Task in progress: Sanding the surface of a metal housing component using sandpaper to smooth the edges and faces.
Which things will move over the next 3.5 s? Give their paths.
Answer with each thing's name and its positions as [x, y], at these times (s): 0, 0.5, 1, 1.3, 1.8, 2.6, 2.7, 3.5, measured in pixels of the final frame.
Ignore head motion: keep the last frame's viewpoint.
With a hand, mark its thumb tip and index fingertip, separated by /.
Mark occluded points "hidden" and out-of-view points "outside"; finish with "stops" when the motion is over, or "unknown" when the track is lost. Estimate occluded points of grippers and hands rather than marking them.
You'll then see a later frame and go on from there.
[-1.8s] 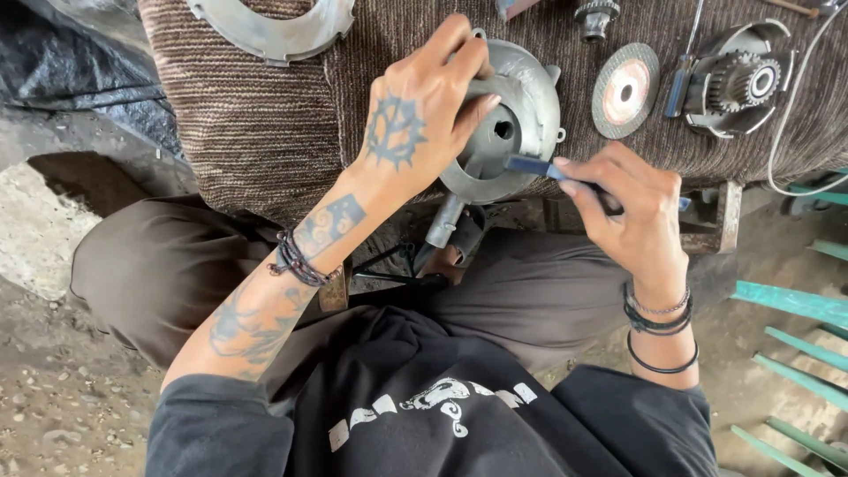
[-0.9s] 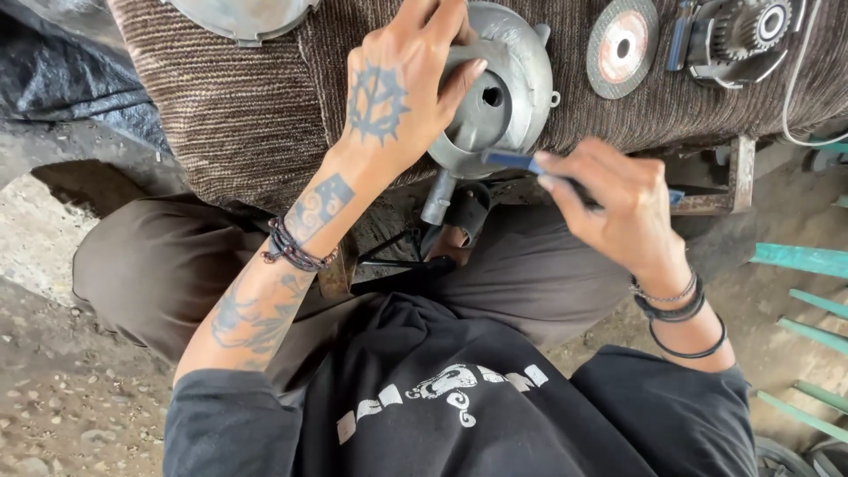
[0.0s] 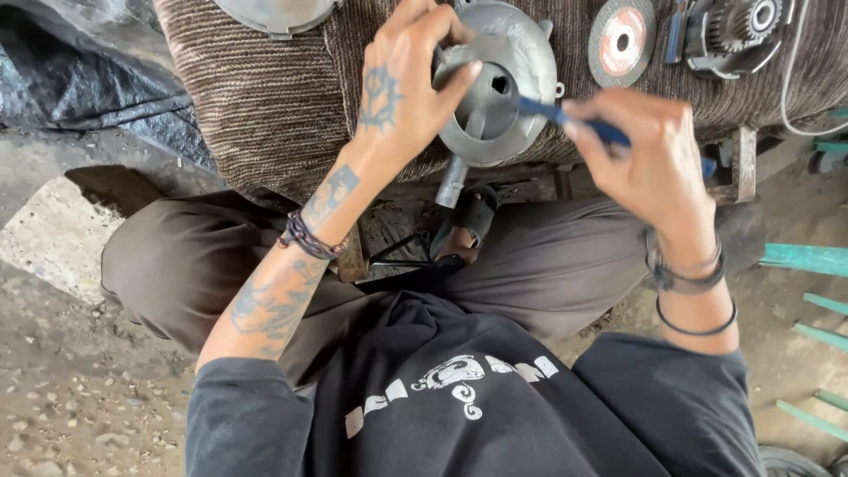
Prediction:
blue-handled brush: [610, 133] [604, 130] [551, 86] [607, 85] [635, 55] [685, 3] stops
maroon sandpaper piece: outside outside outside outside outside outside outside [650, 56]
left hand: [475, 65]/[463, 51] [482, 57]/[462, 49] [499, 67]/[473, 12] [500, 67]/outside outside outside outside [630, 137]/outside
right hand: [567, 121]/[569, 115] [565, 111]/[567, 110] [514, 65]/[518, 59] [559, 61]/[575, 62] outside outside outside [641, 142]/[637, 124]

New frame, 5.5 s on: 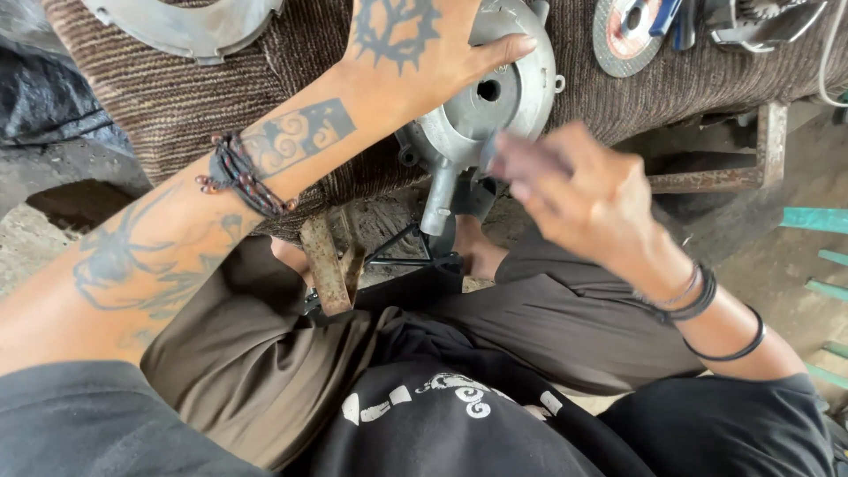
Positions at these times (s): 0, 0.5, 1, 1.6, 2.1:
maroon sandpaper piece: [523, 159] [536, 162] [552, 145] [535, 162] [598, 116]
right hand: [516, 171]/[509, 135] [543, 166]/[568, 196] [553, 144]/[516, 123] [531, 171]/[539, 189] [556, 139]/[542, 125]

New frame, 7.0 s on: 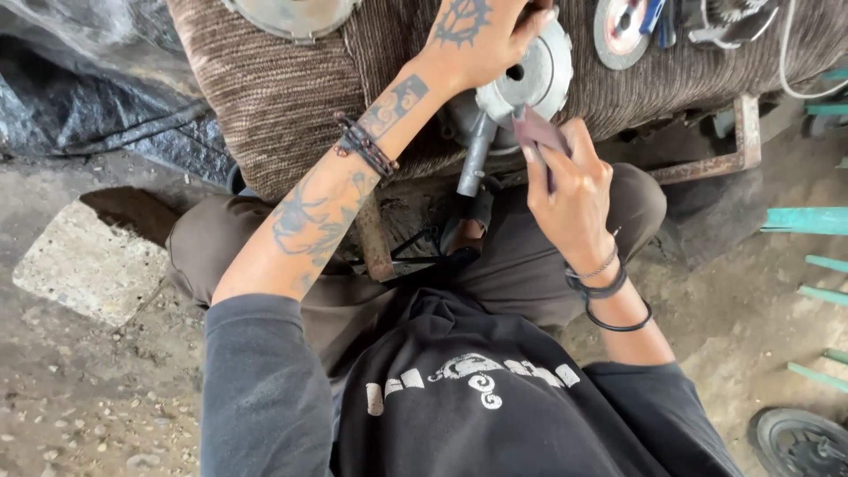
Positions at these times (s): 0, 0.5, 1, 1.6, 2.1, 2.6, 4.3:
maroon sandpaper piece: [537, 131] [556, 127] [550, 137] [570, 108] [553, 121] [578, 90] [580, 122]
left hand: [542, 12]/[529, 21] [543, 11]/[532, 20] [544, 13]/[532, 22] [548, 18]/[534, 14] [551, 15]/[534, 12] [555, 13]/[531, 11] [556, 42]/outside
right hand: [535, 139]/[536, 141] [563, 127]/[554, 106] [553, 131]/[551, 119] [566, 115]/[558, 99] [554, 128]/[552, 119] [566, 115]/[561, 89] [584, 134]/[582, 160]

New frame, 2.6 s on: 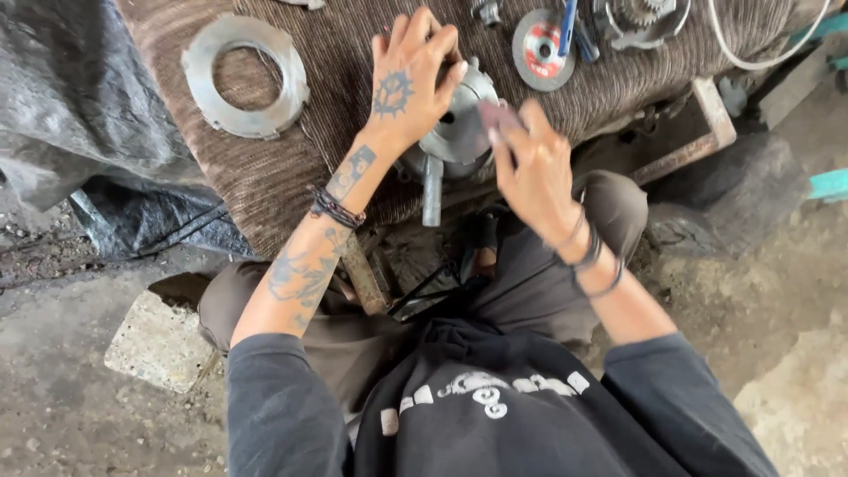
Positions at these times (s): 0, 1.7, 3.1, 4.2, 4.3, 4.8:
maroon sandpaper piece: [498, 118] [504, 143] [459, 158] [478, 140] [478, 130] [479, 108]
left hand: [465, 63]/[446, 67] [462, 87]/[423, 57] [450, 72]/[406, 72] stops
right hand: [493, 140]/[487, 120] [505, 153]/[519, 174] [463, 157]/[458, 150] [478, 143]/[470, 130] [476, 136]/[468, 120] [474, 124]/[473, 114]

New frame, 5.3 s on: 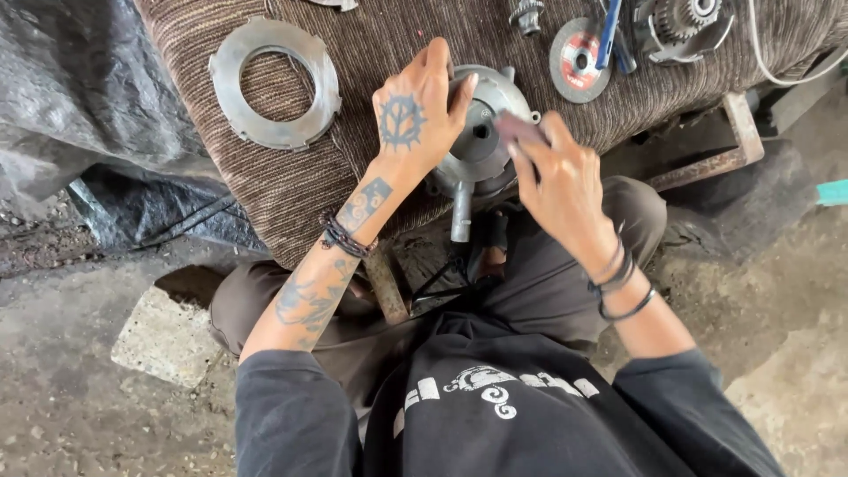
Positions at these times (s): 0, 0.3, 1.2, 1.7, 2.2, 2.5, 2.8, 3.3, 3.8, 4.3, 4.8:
maroon sandpaper piece: [518, 130] [518, 135] [501, 78] [511, 119] [506, 109] [505, 109] [511, 112] [517, 108] [523, 134] [514, 165] [529, 108]
left hand: [478, 67]/[442, 81] [475, 69]/[441, 81] [469, 71]/[443, 78] [467, 68]/[447, 75] [466, 69]/[444, 74] [465, 71]/[445, 74] [466, 69]/[445, 74] [479, 70]/[444, 74] [498, 86]/[441, 81] stops
right hand: [514, 138]/[511, 124] [511, 143]/[505, 129] [499, 109]/[500, 96] [504, 131]/[510, 119] [500, 124]/[506, 125] [499, 124]/[498, 119] [503, 123]/[508, 116] [514, 132]/[502, 110] [518, 146]/[518, 146] [513, 167]/[512, 161] [526, 131]/[515, 111]

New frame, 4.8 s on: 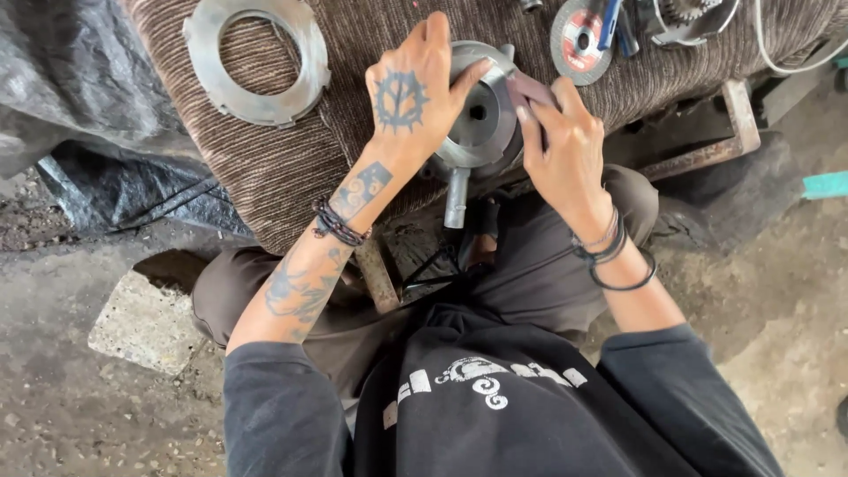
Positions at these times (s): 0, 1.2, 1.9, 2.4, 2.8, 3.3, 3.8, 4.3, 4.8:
maroon sandpaper piece: [530, 90] [513, 144] [478, 153] [583, 120] [512, 112] [528, 113] [510, 148] [527, 102] [511, 119]
left hand: [500, 65]/[439, 55] [497, 63]/[440, 52] [495, 63]/[442, 23] [458, 47]/[422, 50] [475, 66]/[425, 58] [470, 59]/[436, 47] [472, 59]/[430, 85] [474, 60]/[428, 86] [469, 58]/[429, 73]
right hand: [527, 115]/[515, 94] [505, 161]/[519, 165] [484, 166]/[506, 178] [580, 129]/[581, 139] [510, 126]/[518, 140] [513, 142]/[508, 129] [508, 165]/[521, 175] [518, 126]/[513, 107] [506, 131]/[510, 142]

